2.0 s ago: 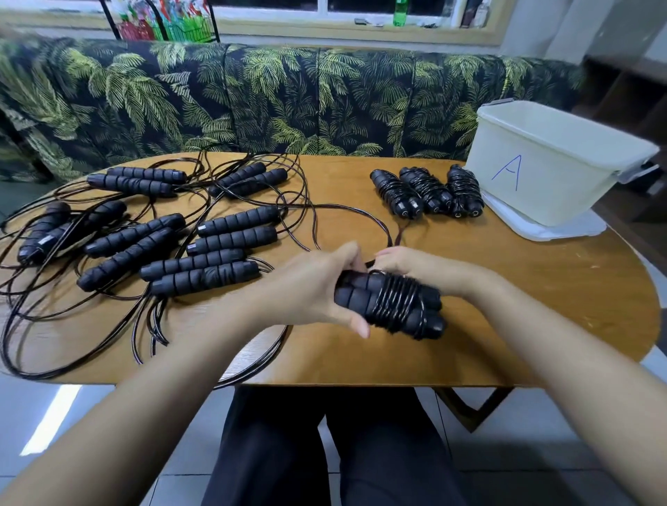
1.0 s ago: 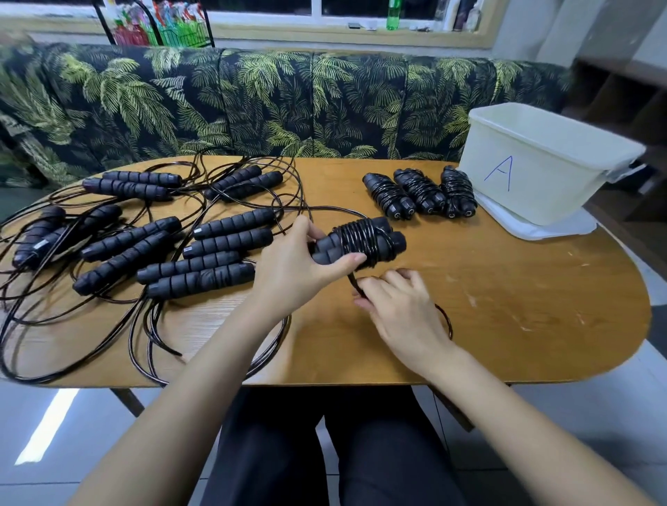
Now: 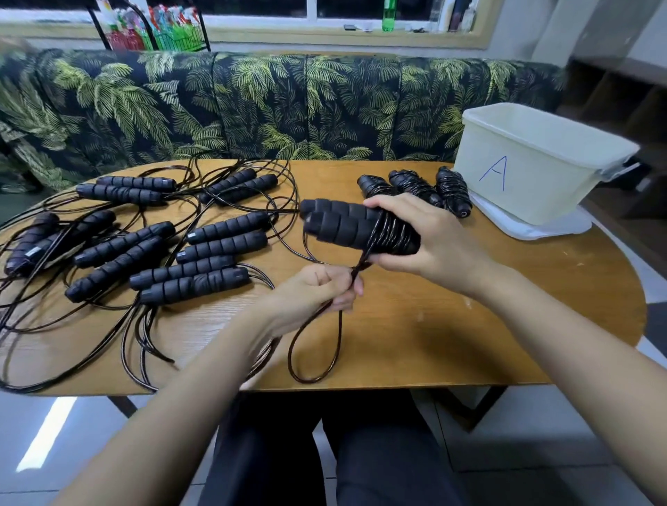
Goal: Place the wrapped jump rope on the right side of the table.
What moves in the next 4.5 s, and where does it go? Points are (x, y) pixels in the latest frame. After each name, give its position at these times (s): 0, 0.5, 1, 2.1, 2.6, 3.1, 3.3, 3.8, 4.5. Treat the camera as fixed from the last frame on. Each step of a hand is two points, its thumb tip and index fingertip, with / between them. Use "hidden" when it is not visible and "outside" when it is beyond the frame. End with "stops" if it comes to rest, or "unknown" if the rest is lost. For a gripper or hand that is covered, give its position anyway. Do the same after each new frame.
black jump rope: (363, 227) (358, 294) (372, 240) (373, 266) (367, 269) (366, 282) (372, 279) (385, 285) (356, 280)
left hand: (368, 272)/(368, 294) (341, 253)/(337, 251) (353, 251)/(354, 244) (336, 231)/(338, 234) (319, 241)/(325, 233) (318, 261)/(324, 258) (330, 257)/(336, 255) (342, 273)/(354, 271) (331, 222)/(349, 237)
right hand: (368, 256)/(365, 204) (365, 312)/(349, 268) (372, 266)/(383, 223) (363, 277)/(373, 236) (366, 295)/(370, 246) (373, 301)/(368, 265) (381, 300)/(371, 264) (398, 300)/(381, 269) (336, 315)/(363, 251)

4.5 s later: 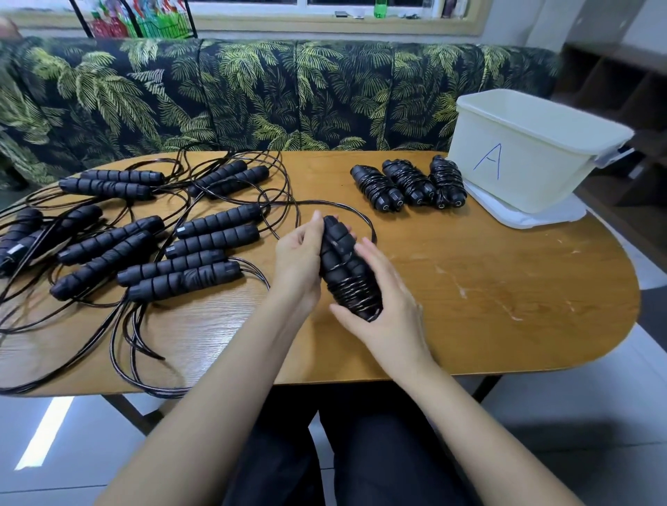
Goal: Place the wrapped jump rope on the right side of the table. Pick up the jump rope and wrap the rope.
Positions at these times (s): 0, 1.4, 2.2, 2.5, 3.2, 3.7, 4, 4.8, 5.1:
black jump rope: (348, 271) (357, 196) (336, 173) (335, 164) (336, 160) (335, 168) stops
black jump rope: (179, 274) (179, 274) (179, 274) (179, 274) (179, 274) (161, 279) (208, 270) (291, 249) (356, 243)
bundled black jump rope: (376, 188) (376, 188) (366, 165) stops
bundled black jump rope: (410, 182) (410, 182) (402, 167) (407, 178) (395, 166) stops
bundled black jump rope: (447, 183) (447, 183) (447, 183) (443, 172) (426, 168) stops
left hand: (323, 214)/(341, 228) (357, 185)/(333, 177) (337, 174)/(334, 149) (374, 185)/(364, 159) (354, 190)/(350, 168) (254, 272)/(252, 253) (201, 294)/(173, 245) (280, 272)/(286, 228) (360, 263)/(341, 233)
right hand: (329, 308)/(355, 242) (355, 237)/(382, 169) (364, 190)/(377, 149) (410, 205)/(420, 166) (384, 192)/(384, 169) (282, 279)/(276, 261) (218, 278)/(215, 251) (313, 260)/(329, 205) (378, 259)/(381, 208)

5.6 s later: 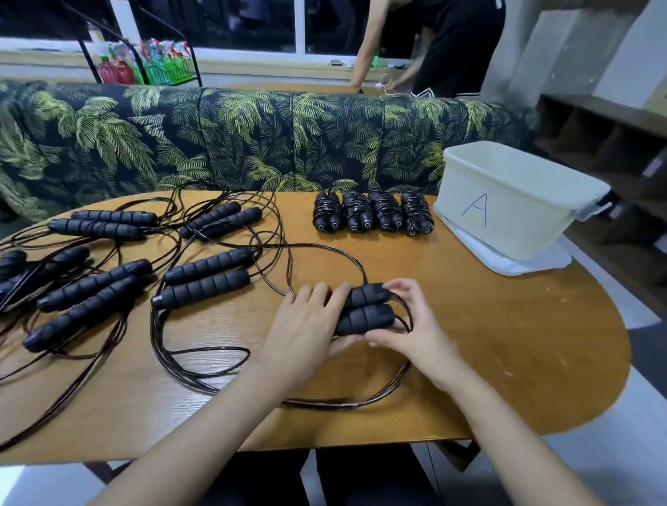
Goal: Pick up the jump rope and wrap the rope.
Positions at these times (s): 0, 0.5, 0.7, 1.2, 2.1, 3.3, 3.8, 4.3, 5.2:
black jump rope: (346, 312) (335, 311) (319, 297) (331, 309) (348, 271) (324, 281) (350, 339) (332, 335) (339, 348)
left hand: (361, 332)/(343, 286) (355, 327)/(322, 294) (340, 318)/(308, 286) (335, 337)/(319, 284) (362, 266)/(361, 283) (344, 292)/(311, 283) (357, 366)/(352, 332) (335, 341)/(327, 311) (331, 368)/(323, 337)
right hand: (367, 335)/(381, 292) (365, 315)/(382, 293) (377, 304)/(365, 309) (349, 335)/(351, 278) (357, 303)/(356, 325) (381, 293)/(372, 313) (370, 341)/(371, 349) (345, 301)/(368, 317) (351, 317)/(354, 326)

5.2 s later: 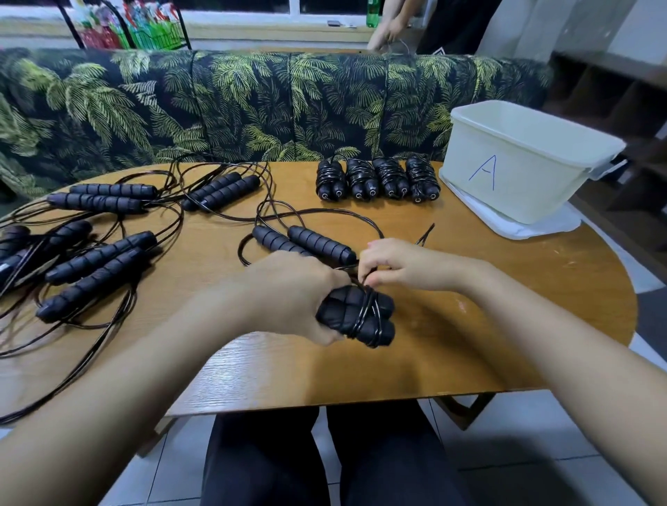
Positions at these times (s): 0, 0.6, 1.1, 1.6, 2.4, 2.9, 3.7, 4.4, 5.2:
black jump rope: (348, 313) (321, 251) (344, 272) (364, 268) (352, 299) (323, 295) (354, 277) (319, 260) (355, 324)
left hand: (342, 329)/(332, 299) (329, 269)/(305, 254) (346, 306)/(333, 287) (369, 296)/(355, 234) (331, 330)/(327, 289) (317, 302)/(305, 257) (327, 309)/(323, 279) (333, 285)/(290, 252) (342, 357)/(337, 305)
right hand: (359, 281)/(363, 290) (343, 265)/(344, 288) (359, 307)/(360, 233) (382, 298)/(392, 241) (357, 298)/(357, 304) (337, 257)/(357, 267) (362, 298)/(358, 308) (338, 267)/(330, 275) (357, 265)/(359, 272)

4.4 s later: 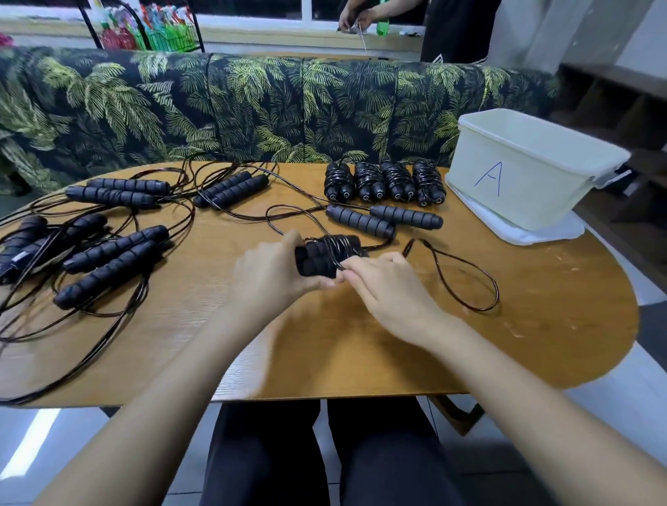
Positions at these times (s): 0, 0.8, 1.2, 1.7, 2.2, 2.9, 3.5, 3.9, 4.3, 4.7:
black jump rope: (327, 257) (360, 320) (332, 261) (349, 251) (353, 267) (371, 253) (370, 282) (369, 274) (388, 252) (378, 283)
left hand: (340, 282)/(299, 248) (347, 349)/(343, 300) (349, 286)/(306, 250) (355, 278)/(315, 263) (357, 297)/(331, 253) (358, 285)/(356, 293) (368, 245)/(355, 256) (357, 276)/(363, 264) (338, 291)/(341, 300) (364, 257)/(371, 261)
right hand: (345, 264)/(337, 272) (364, 263)/(365, 270) (350, 250)/(350, 260) (341, 304)/(344, 298) (350, 304)/(341, 233) (375, 286)/(372, 225) (366, 310)/(366, 258) (362, 294)/(360, 240) (378, 277)/(384, 229) (385, 281)/(344, 280)

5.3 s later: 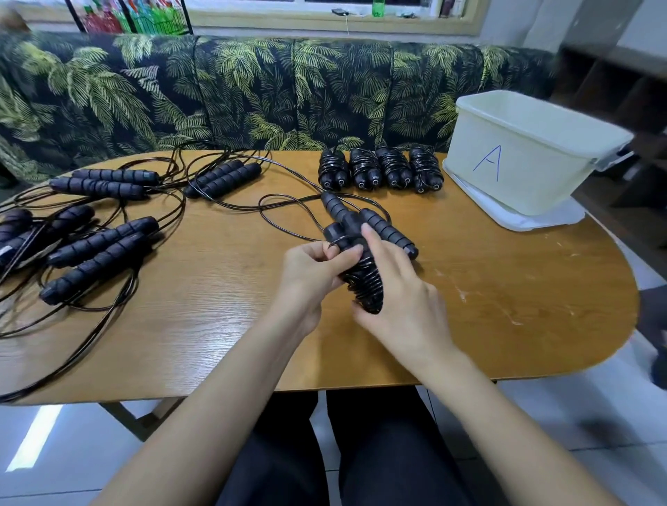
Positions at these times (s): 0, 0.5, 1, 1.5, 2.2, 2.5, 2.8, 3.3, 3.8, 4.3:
black jump rope: (357, 266) (368, 268) (358, 272) (350, 288) (356, 294) (351, 275) (338, 270) (357, 273) stops
left hand: (359, 252)/(339, 262) (341, 254)/(339, 248) (324, 249)/(343, 232) (319, 258)/(328, 259) (318, 280)/(328, 280) (320, 254)/(328, 254) (335, 242)/(330, 245) (336, 240)/(345, 222) (334, 249)/(333, 239) (323, 245)/(333, 246)
right hand: (350, 305)/(367, 221) (361, 308)/(375, 238) (365, 316)/(365, 245) (369, 318)/(367, 258) (377, 323)/(368, 261) (376, 316)/(365, 243) (373, 284)/(352, 242) (342, 305)/(354, 244) (352, 310)/(345, 264) (366, 306)/(343, 273)

